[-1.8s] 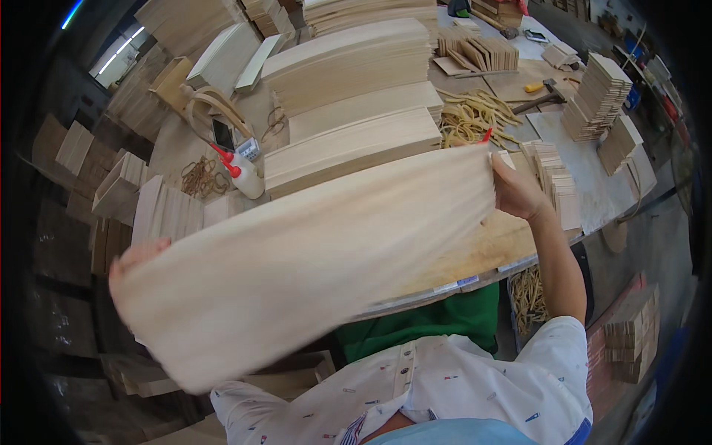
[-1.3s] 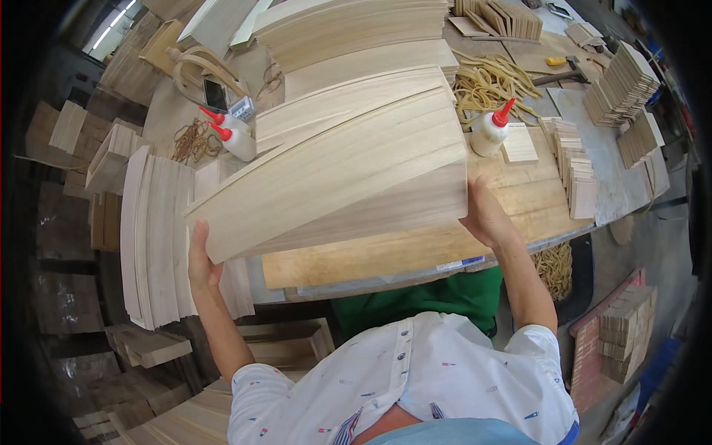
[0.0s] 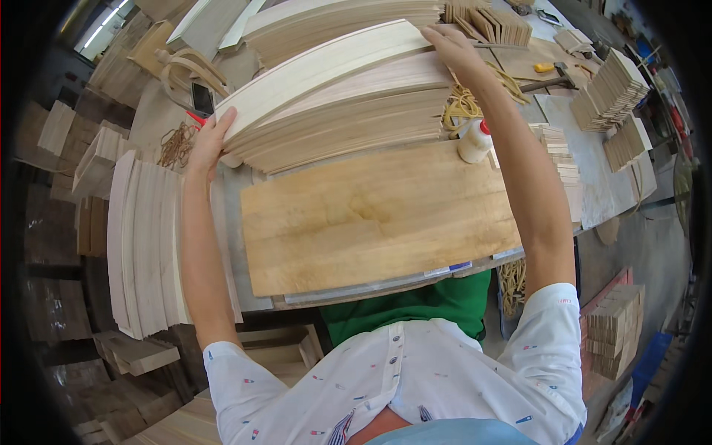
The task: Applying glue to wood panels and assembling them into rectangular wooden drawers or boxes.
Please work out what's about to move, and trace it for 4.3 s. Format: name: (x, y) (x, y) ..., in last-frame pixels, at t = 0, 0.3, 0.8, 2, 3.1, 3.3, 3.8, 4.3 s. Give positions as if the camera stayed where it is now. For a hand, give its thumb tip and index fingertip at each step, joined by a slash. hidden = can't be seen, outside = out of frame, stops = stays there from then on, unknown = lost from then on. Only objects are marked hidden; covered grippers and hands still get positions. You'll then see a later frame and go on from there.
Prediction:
stack of long wood panels: (332, 89) (334, 93) (353, 84) (328, 112) stops
pale grooved wood panel: hidden hidden hidden (398, 267) (393, 251) (394, 248) (391, 242) (391, 242)
pinkish-brown grooved wood panel: hidden hidden hidden (383, 219) (376, 202) (380, 199) stops
left hand: (232, 106)/(235, 110) (235, 105)/(225, 99) (267, 126)/(273, 71) (353, 306)/(361, 259) (329, 290)/(288, 236) (329, 289)/(290, 235) (339, 281)/(310, 231) (391, 275)/(390, 239)
right hand: (426, 27)/(425, 30) (432, 48)/(439, 46) (423, 61)/(433, 59) (480, 275)/(486, 244) (473, 247)/(475, 203) (472, 248)/(475, 204) (484, 186)/(502, 154) (459, 147)/(481, 128)

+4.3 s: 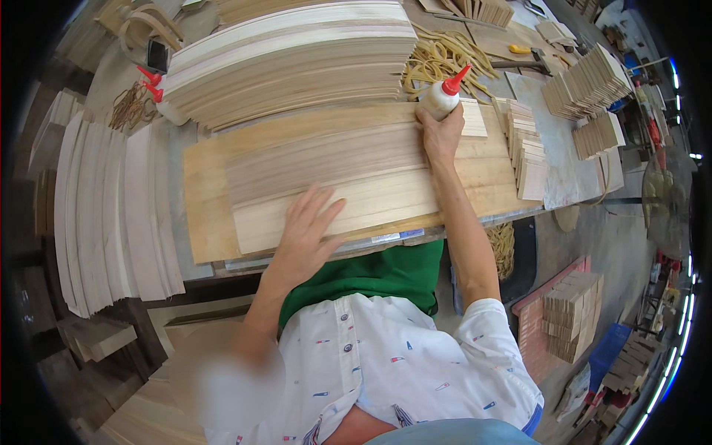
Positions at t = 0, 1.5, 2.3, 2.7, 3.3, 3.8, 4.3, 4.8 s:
glue bottle with red nozzle: (441, 99) (280, 123) (244, 126) (273, 117) (429, 101) (464, 106) (284, 158) (247, 177)
left hand: (337, 240)/(337, 200) (303, 241)/(295, 186) (304, 243)/(295, 186) (303, 243)/(296, 188) (295, 246)/(293, 191) (290, 248)/(284, 187) (253, 232)/(236, 173) unknown
right hand: (420, 111)/(446, 96) (310, 115)/(314, 91) (257, 128)/(273, 98) (286, 121)/(299, 88) (432, 112)/(446, 83) (475, 110)/(482, 92) (308, 157)/(321, 124) (265, 183)/(279, 142)

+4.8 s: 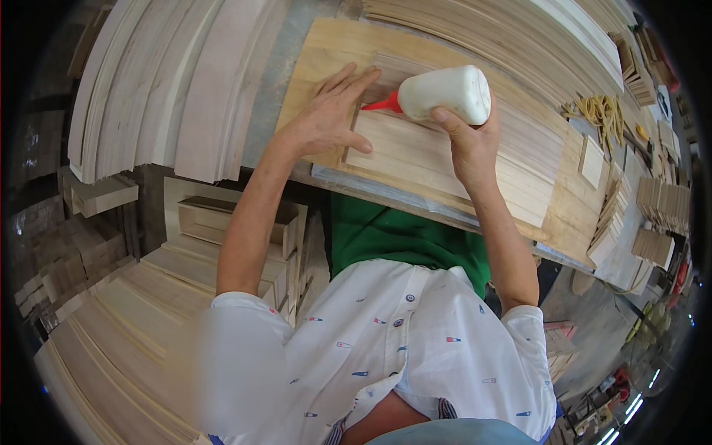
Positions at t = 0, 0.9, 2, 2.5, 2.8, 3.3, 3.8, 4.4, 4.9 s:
glue bottle with red nozzle: (441, 96) (578, 187) (595, 189) (591, 184) (590, 196) (592, 188) (585, 212) (581, 230) (571, 254)
right hand: (434, 110)/(461, 77) (574, 197)/(596, 177) (600, 195)/(601, 189) (597, 188)/(599, 186) (595, 200)/(599, 196) (596, 193)/(599, 188) (590, 216)/(593, 210) (585, 236)/(589, 227) (575, 261)/(579, 252)

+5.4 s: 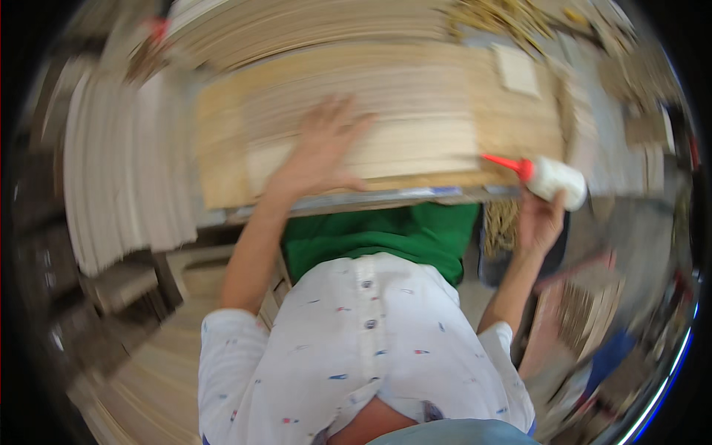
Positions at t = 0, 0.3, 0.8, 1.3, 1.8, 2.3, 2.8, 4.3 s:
glue bottle with red nozzle: (553, 181) (418, 75) (238, 131) (238, 125) (235, 88) (241, 55) (318, 9) (485, 51)
left hand: (361, 186)/(369, 116) (378, 181)/(377, 114) (384, 174)/(379, 111) (389, 171)/(385, 112) (391, 175)/(389, 112) (390, 174)/(388, 113) (386, 179)/(386, 114) (363, 184)/(369, 115)
right hand: (562, 192)/(558, 169) (440, 88)/(436, 51) (249, 136)/(242, 103) (251, 134)/(240, 94) (248, 93)/(240, 59) (250, 58)/(248, 27) (334, 10)/outside (492, 139)/(492, 125)

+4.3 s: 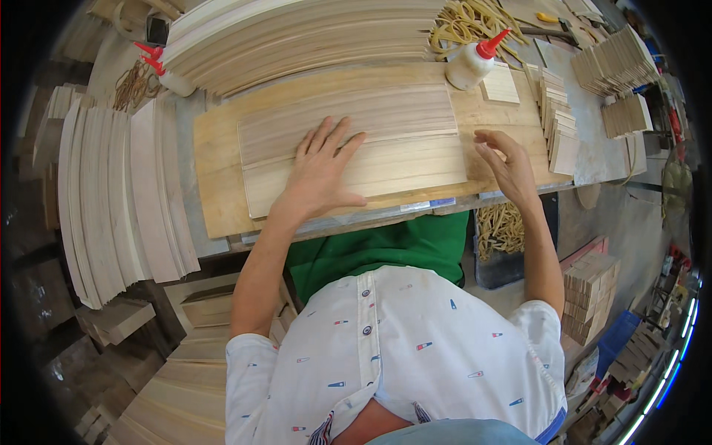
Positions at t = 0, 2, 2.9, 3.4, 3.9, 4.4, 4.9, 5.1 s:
thin long wood panel: hidden (322, 153) (352, 136) (345, 138) (357, 138) (366, 135) stops
small square wood end piece: (500, 83) (500, 83) (500, 83) (500, 83) (500, 83) (498, 91) (502, 113) (505, 138)
left hand: (362, 203)/(362, 136) (246, 174)/(255, 156) (315, 142)/(321, 128) (320, 145)/(335, 131) (312, 149)/(325, 135) (317, 144)/(328, 133) stops
right hand: (479, 147)/(478, 134) (478, 135)/(481, 99) (469, 123)/(465, 114) (478, 123)/(474, 114) (505, 89)/(516, 83) (495, 107)/(518, 89) (493, 128)/(508, 83) (491, 157)/(502, 111)

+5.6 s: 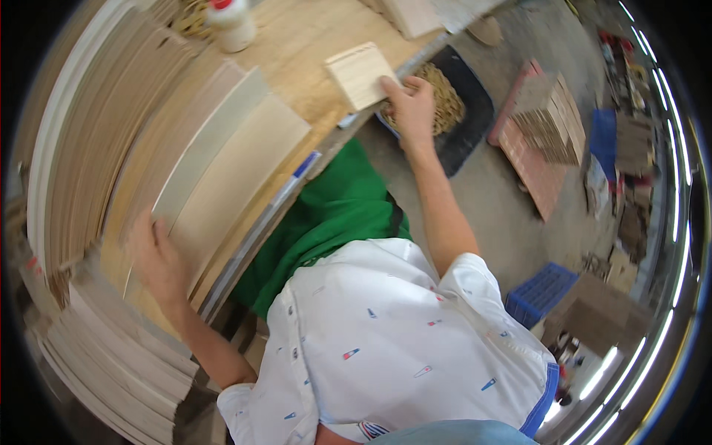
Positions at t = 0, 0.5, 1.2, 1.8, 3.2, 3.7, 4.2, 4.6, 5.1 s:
small square wood end piece: (362, 76) (361, 80) (298, 91) (292, 100) stops
small square wood end piece: hidden hidden hidden hidden (159, 314) (152, 300) stops
left hand: (159, 221)/(153, 204) (162, 220)/(156, 205) (166, 216)/(160, 200) (168, 223)/(157, 199) (177, 312)/(150, 313) (168, 310)/(158, 304) stops
right hand: (388, 79)/(404, 82) (382, 87)/(384, 77) (319, 101)/(322, 77) (329, 104)/(330, 64) (282, 133)/(253, 78) (312, 72)/(300, 50) stops

